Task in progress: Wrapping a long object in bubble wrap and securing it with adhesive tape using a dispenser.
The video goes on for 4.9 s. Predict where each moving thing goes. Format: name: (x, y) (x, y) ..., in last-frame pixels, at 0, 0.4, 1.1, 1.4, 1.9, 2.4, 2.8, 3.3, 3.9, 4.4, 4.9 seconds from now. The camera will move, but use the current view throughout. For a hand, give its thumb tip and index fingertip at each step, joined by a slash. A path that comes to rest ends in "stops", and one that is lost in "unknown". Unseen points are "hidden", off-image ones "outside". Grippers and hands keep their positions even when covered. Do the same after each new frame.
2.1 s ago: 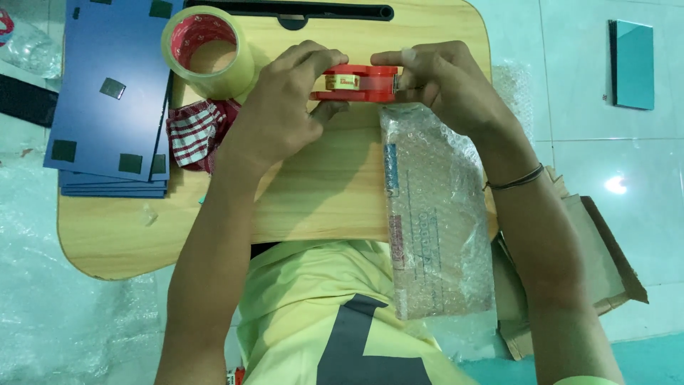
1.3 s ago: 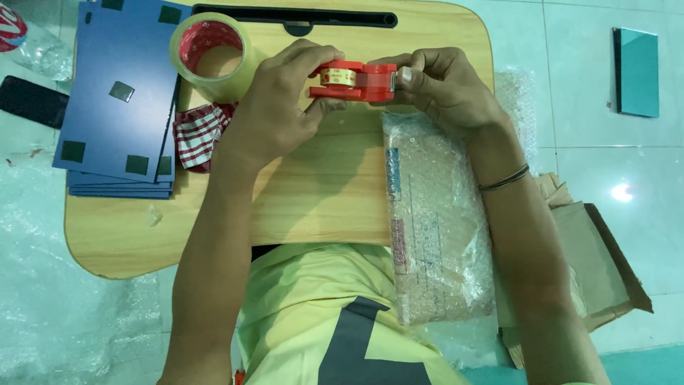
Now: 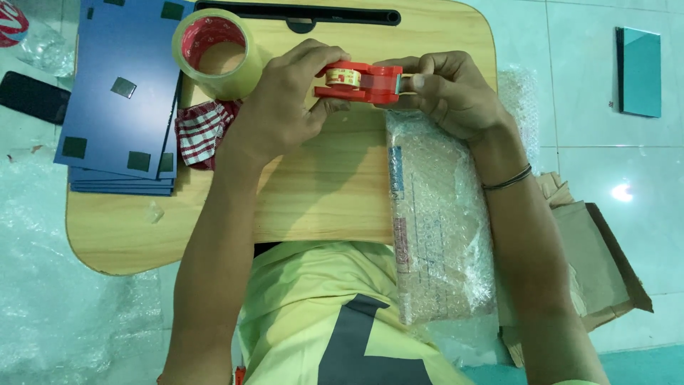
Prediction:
red tape dispenser: (360, 82) (361, 86) (363, 91) (364, 93) (363, 92) (335, 75) (350, 78) (341, 73) stops
left hand: (330, 105)/(344, 59) (336, 108)/(345, 62) (341, 108)/(351, 62) (340, 112)/(352, 65) (343, 114)/(351, 62) (331, 94)/(319, 52) (379, 97)/(360, 27) (490, 80)/(478, 73) (460, 5)/(462, 19) (473, 142)/(452, 113) (442, 127)/(461, 107)
right hand: (416, 86)/(428, 94) (407, 88)/(428, 92) (401, 97)/(413, 99) (400, 102)/(411, 100) (409, 99)/(420, 94) (460, 118)/(477, 49) (467, 141)/(497, 70) (465, 145)/(485, 88) (451, 136)/(538, 46) (449, 141)/(515, 69) (446, 143)/(500, 68)

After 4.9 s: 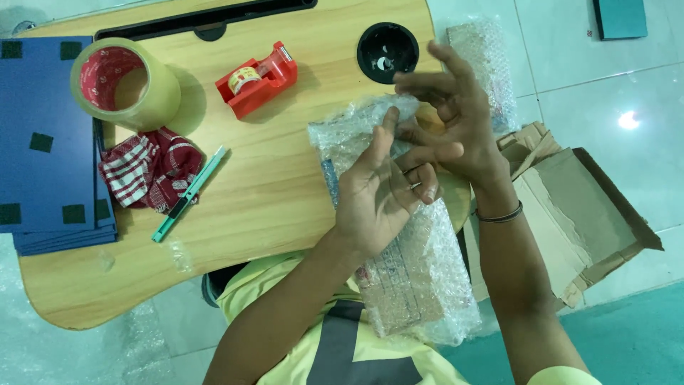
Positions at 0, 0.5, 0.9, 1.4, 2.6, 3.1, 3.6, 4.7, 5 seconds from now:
long bubble-wrapped package: (393, 227) (396, 233) (401, 229) (402, 229) (396, 236) (401, 233) (404, 235) stops
left hand: (375, 129)/(401, 95) (389, 140)/(401, 140) (380, 128)/(387, 96) (394, 125)/(400, 118) (399, 139)/(398, 140) (393, 159)/(393, 151) (385, 155)/(398, 143) (326, 201)/(320, 158) (322, 193)/(311, 153)
right hand: (397, 136)/(435, 44) (401, 145)/(400, 75) (400, 141)/(407, 66) (398, 145)/(408, 72) (420, 126)/(403, 114) (433, 117)/(419, 100) (418, 118)/(407, 100) (397, 159)/(382, 115) (399, 159)/(389, 121)

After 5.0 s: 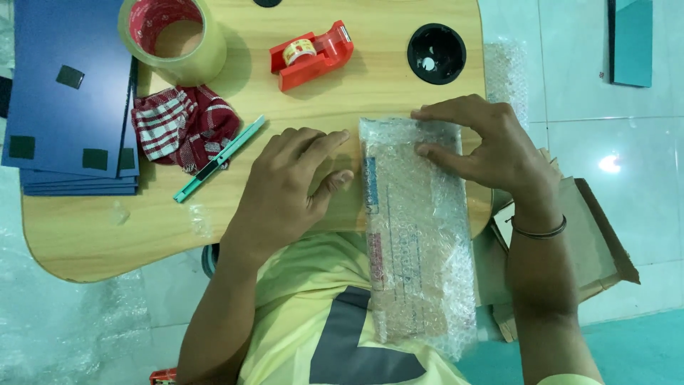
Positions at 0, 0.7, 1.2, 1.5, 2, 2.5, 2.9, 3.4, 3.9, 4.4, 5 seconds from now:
red tape dispenser: (311, 57) (311, 57) (311, 57) (311, 57) (311, 57) (311, 57) (311, 57) (311, 57) (311, 57) (326, 36) (313, 8)
long bubble-wrapped package: (417, 233) (423, 180) (422, 184) (418, 175) (403, 182) (376, 152) (379, 142) (402, 178) (395, 193) (386, 195) (386, 195)
left hand: (348, 177)/(345, 134) (355, 232)/(349, 195) (336, 338)/(342, 292) (360, 271)/(356, 249) (302, 226)/(309, 211) (264, 94)/(270, 78) outside (431, 70)/(394, 99) (402, 93)/(375, 77) (318, 61)/(303, 23) (312, 37)/outside
right hand: (423, 156)/(420, 117) (469, 116)/(477, 73) (514, 155)/(532, 112) (519, 169)/(558, 121) (511, 221)/(564, 156) (467, 82)/(430, 46) (424, 69)/(423, 68) (454, 122)/(457, 135) (446, 123)/(469, 105) (436, 102)/(437, 41) (327, 20)/(337, 3)

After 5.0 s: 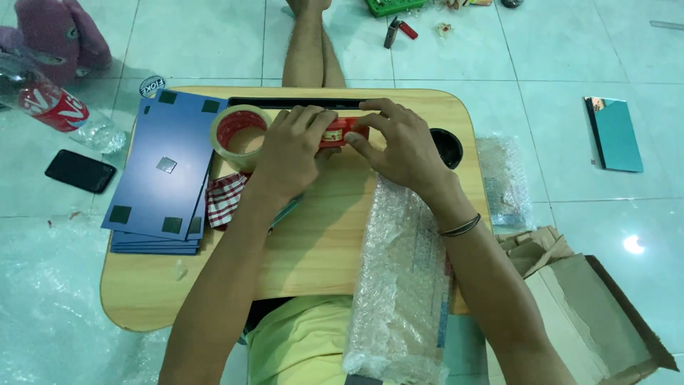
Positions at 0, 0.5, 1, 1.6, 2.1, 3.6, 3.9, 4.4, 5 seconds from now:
red tape dispenser: (340, 132) (345, 130) (346, 132) (348, 131) stops
left hand: (336, 148)/(335, 115) (340, 148)/(337, 114) (338, 151)/(337, 113) (340, 150)/(339, 114) (344, 150)/(344, 113) (356, 149)/(347, 115) (347, 132)/(348, 117) (342, 128)/(351, 119) (348, 137)/(347, 112)
right hand: (349, 138)/(355, 127) (380, 129)/(380, 138) (386, 125)/(390, 141) (388, 128)/(397, 140) (386, 127)/(397, 139) (388, 120)/(403, 132) (387, 121)/(402, 129) (388, 119)/(399, 127) (399, 112)/(406, 126)

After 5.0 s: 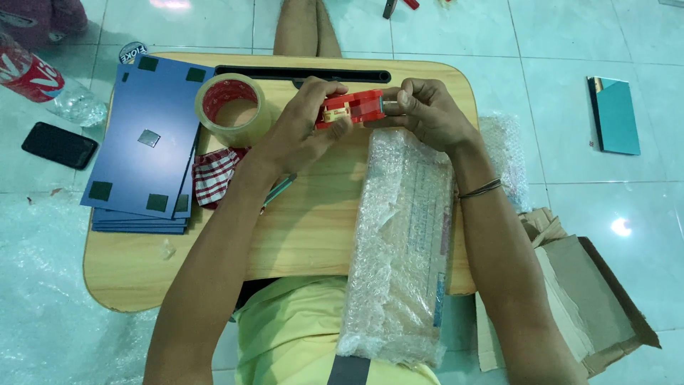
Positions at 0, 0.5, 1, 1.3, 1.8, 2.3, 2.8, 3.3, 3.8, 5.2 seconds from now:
red tape dispenser: (351, 109) (343, 106) (337, 119) stops
strip of clear tape: (391, 102) hidden hidden hidden (371, 121) (327, 107) (358, 148) (377, 152) (393, 159) (392, 220)
left hand: (347, 117)/(346, 91) (336, 125)/(335, 89) (333, 134)/(337, 86) (356, 127)/(370, 97) (352, 114)/(352, 119) (333, 107)/(325, 76) (348, 156)/(343, 102) (358, 161)/(350, 123) (379, 174)/(376, 167) (382, 195)/(377, 217)
right hand: (401, 92)/(408, 107) (455, 64)/(434, 88) (411, 94)/(404, 76) (392, 140)/(380, 132) (405, 101)/(390, 111) (399, 163)/(417, 137) (390, 150)/(368, 153) (406, 149)/(395, 155) (423, 158)/(410, 165) (421, 225)/(416, 244)

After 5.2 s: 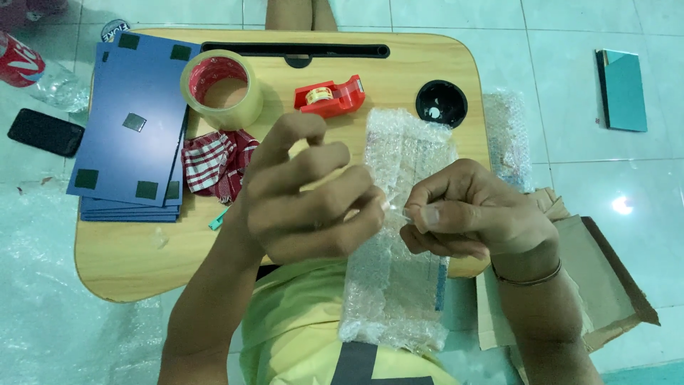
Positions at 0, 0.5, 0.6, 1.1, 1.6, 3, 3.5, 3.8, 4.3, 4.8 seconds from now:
long bubble-wrapped package: (399, 230) (399, 230) (399, 230) (399, 230) (399, 230) (417, 225) (420, 257) (420, 260) (417, 263) (427, 256)
strip of clear tape: (395, 211) (399, 199) (398, 197) (415, 218) (410, 222) (325, 126) (430, 98) (462, 136) (458, 195) hidden
left hand: (385, 184)/(380, 208) (342, 138)/(351, 127) (348, 161)/(361, 139) (387, 215)/(398, 210) (385, 234)/(396, 240) (322, 133)/(319, 119) (423, 99)/(416, 91) (440, 137)/(442, 133) (429, 186)/(442, 189) (406, 250)/(423, 230)
right hand: (426, 215)/(421, 236) (422, 203)/(415, 209) (426, 209)/(421, 212) (443, 194)/(438, 226) (441, 188)/(415, 220) (444, 190)/(423, 137) (443, 221)/(424, 205) (448, 229)/(431, 209) (457, 223)/(449, 211) (444, 209)/(428, 174)

